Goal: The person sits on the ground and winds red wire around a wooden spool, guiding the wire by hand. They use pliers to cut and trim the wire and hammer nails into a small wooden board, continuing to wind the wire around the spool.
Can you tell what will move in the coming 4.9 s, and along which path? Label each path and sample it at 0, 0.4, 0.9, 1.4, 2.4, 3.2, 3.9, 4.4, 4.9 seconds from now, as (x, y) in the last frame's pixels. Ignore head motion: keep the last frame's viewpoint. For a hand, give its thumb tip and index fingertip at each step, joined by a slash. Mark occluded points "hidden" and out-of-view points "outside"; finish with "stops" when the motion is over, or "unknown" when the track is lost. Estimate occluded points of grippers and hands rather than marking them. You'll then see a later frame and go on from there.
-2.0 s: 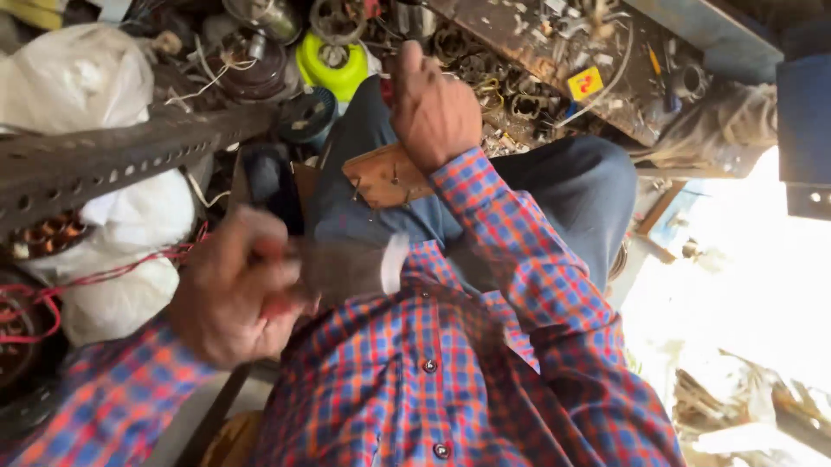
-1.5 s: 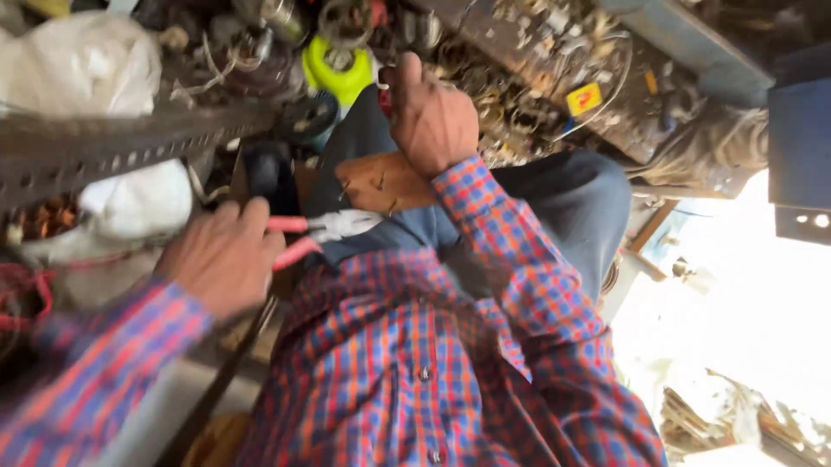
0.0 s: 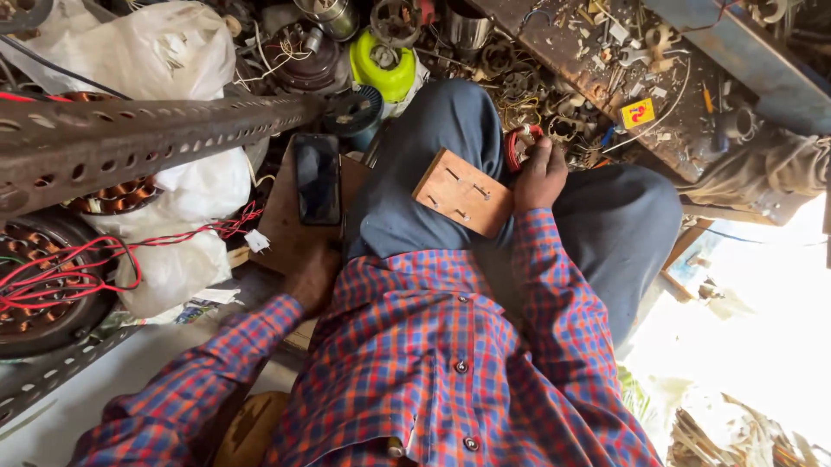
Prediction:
coil of red wire: (523, 147) (521, 154) (520, 153) (520, 152) (520, 153) (528, 155) (495, 180) (426, 180) hidden
black smartphone: (317, 179) (318, 151) (316, 151) (314, 155) (317, 156) (321, 172) stops
left hand: (328, 277)/(336, 258) (348, 168)/(289, 132) (347, 164)/(285, 132) (345, 167)/(281, 136) (344, 165)/(287, 133) (429, 151)/(429, 140) (467, 147)/(484, 118) (403, 132)/(412, 131) unknown
right hand: (548, 139)/(532, 148) (545, 147)/(532, 154) (541, 145)/(526, 155) (541, 142)/(526, 149) (540, 142)/(524, 154) (555, 150)/(538, 155) (531, 168)/(521, 158) (495, 198)/(512, 164) (461, 207)/(461, 181)

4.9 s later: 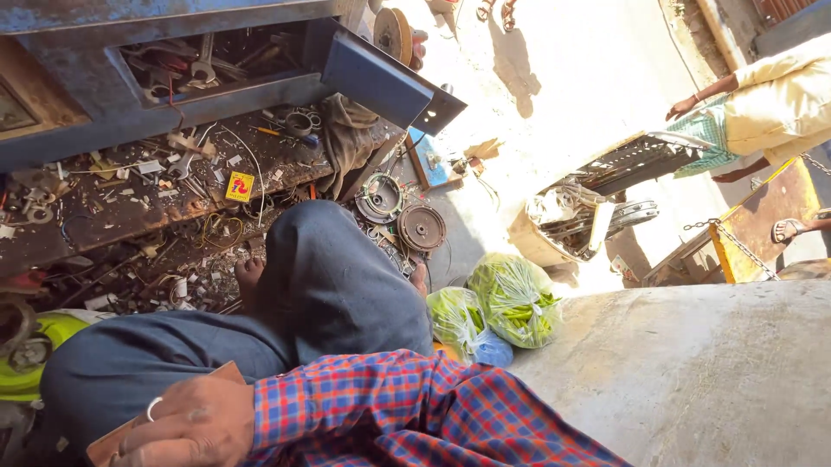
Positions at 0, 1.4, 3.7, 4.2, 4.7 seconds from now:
right hand: outside/(126, 463) (187, 415)/(183, 405) outside (304, 328)/(287, 278) (117, 453)/(67, 433)

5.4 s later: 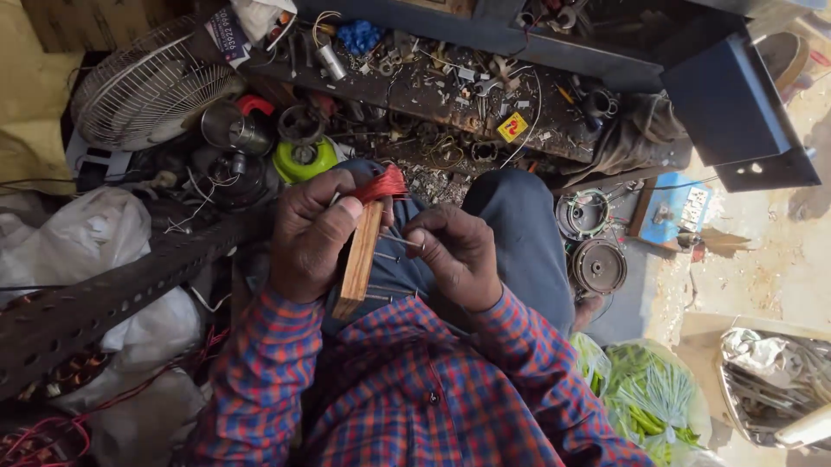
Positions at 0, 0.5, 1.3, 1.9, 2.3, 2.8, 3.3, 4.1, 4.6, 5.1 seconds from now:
small wooden board with nails: (358, 257) (321, 225) (362, 252) (339, 183) (227, 39) (370, 196) (339, 182) (351, 179) (378, 190) (341, 133)
coil of red wire: (378, 188) (315, 120) (383, 185) (361, 49) outside (395, 107) (360, 57) (365, 61) (398, 103) (332, 0)
left hand: (353, 204)/(376, 210) (271, 148)/(296, 157) (360, 196)/(367, 207) (293, 79)/(335, 69) outside (372, 114)/(385, 137) (300, 76)/(337, 75) (325, 82)/(359, 82) (375, 110)/(387, 130) (294, 21)/(328, 35)
right hand: (413, 235)/(410, 236) (380, 274)/(371, 254) (403, 223)/(407, 219) (410, 147)/(411, 148) (410, 111)/(404, 90) (419, 231)/(414, 217) (400, 254)/(395, 223) (405, 220)/(398, 227) (418, 150)/(424, 132) (391, 336)/(363, 286)

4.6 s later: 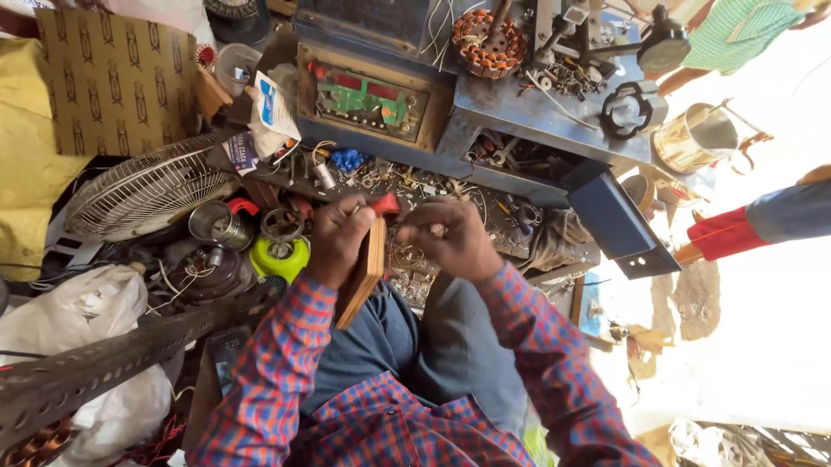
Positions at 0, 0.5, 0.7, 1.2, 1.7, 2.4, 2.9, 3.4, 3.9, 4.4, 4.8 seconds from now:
small wooden board with nails: (364, 270) (346, 222) (361, 266) (364, 256) (368, 253) (354, 254) (374, 289) (372, 282) (361, 265) (365, 296) (354, 297)
coil of red wire: (383, 206) (351, 141) (380, 199) (383, 189) (388, 180) (369, 173) (398, 221) (392, 218) (372, 196) (387, 235) (383, 228)
left hand: (366, 210)/(373, 225) (325, 150)/(346, 160) (359, 208)/(366, 225) (367, 192)/(377, 205) (364, 182)/(377, 188) (339, 175)/(359, 183) (374, 221)/(390, 228) (379, 222)/(383, 238) (354, 199)/(363, 211) (372, 236)/(382, 248) (353, 226)/(356, 240)
right hand: (400, 237)/(404, 225) (372, 391)/(352, 342) (408, 231)/(408, 223) (409, 344)/(385, 328) (375, 359)/(372, 311) (376, 361)/(382, 315) (416, 259)/(410, 253) (414, 269)/(403, 264) (386, 366)/(374, 320) (393, 278)/(398, 267) (386, 289)/(389, 282)

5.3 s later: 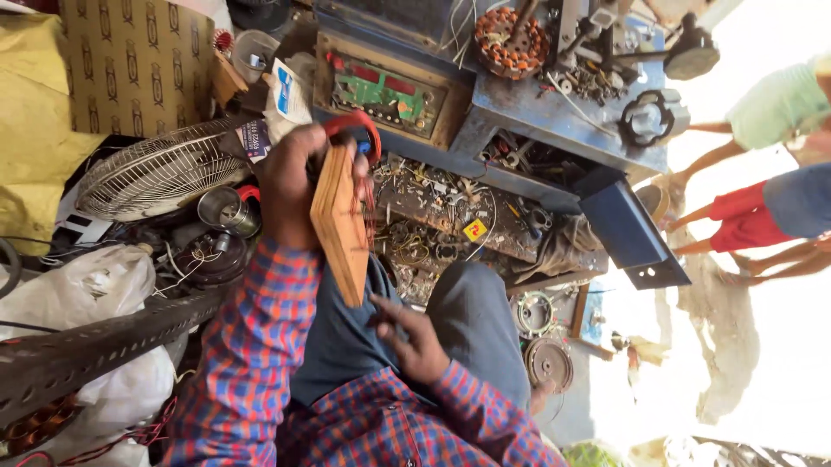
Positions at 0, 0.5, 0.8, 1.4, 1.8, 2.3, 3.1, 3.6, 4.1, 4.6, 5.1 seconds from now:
small wooden board with nails: (340, 223) (369, 262) (368, 265) (369, 267) (375, 283) (362, 282) (352, 249) (368, 286) (372, 282) (356, 255) (359, 299)
coil of red wire: (353, 131) (391, 193) (393, 191) (393, 200) (390, 216) (391, 213) (367, 171) (392, 219) (389, 215) (370, 183) (387, 234)
left hand: (310, 130)/(349, 134) (372, 198)/(378, 218) (368, 192)/(376, 208) (370, 199)/(382, 210) (381, 221)/(384, 238) (362, 210)/(377, 225) (335, 174)/(355, 180) (372, 222)/(388, 227) (371, 222)/(375, 239) (349, 189)/(356, 206) (366, 235)/(379, 248)
right hand: (384, 328)/(373, 304) (442, 217)/(449, 218) (391, 304)/(396, 324) (388, 303)/(386, 313) (408, 282)/(405, 273) (394, 303)/(391, 303) (369, 341)/(367, 314) (408, 254)/(409, 262) (411, 256)/(404, 250) (367, 373)/(362, 340) (406, 276)/(398, 283)

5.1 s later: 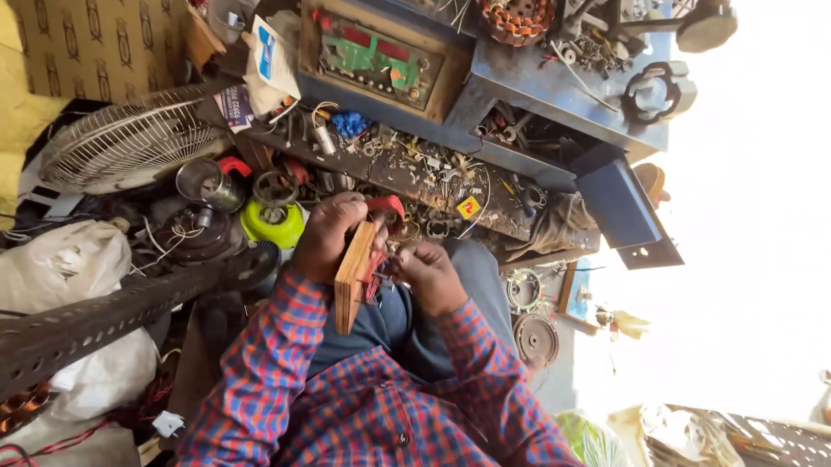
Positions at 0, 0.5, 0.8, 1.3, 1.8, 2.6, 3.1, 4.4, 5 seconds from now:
small wooden board with nails: (353, 275) (335, 227) (364, 238) (333, 224) (328, 255) (353, 258) (351, 235) (344, 230) (338, 223)
coil of red wire: (384, 209) (364, 136) (391, 169) (345, 142) (354, 171) (374, 187) (374, 165) (362, 150) (357, 143)
left hand: (363, 209)/(376, 223) (325, 137)/(347, 151) (369, 170)/(373, 190) (312, 142)/(337, 153) (309, 169)/(348, 172) (353, 192)/(360, 204) (356, 167)/(359, 185) (335, 151)/(344, 167) (333, 145)/(341, 164)
right hand: (401, 253)/(392, 260) (379, 328)/(375, 299) (416, 297)/(406, 291) (349, 358)/(344, 315) (380, 278)/(374, 280) (395, 212)/(399, 206) (375, 354)/(361, 328) (353, 346)/(360, 295) (357, 328)/(352, 296)

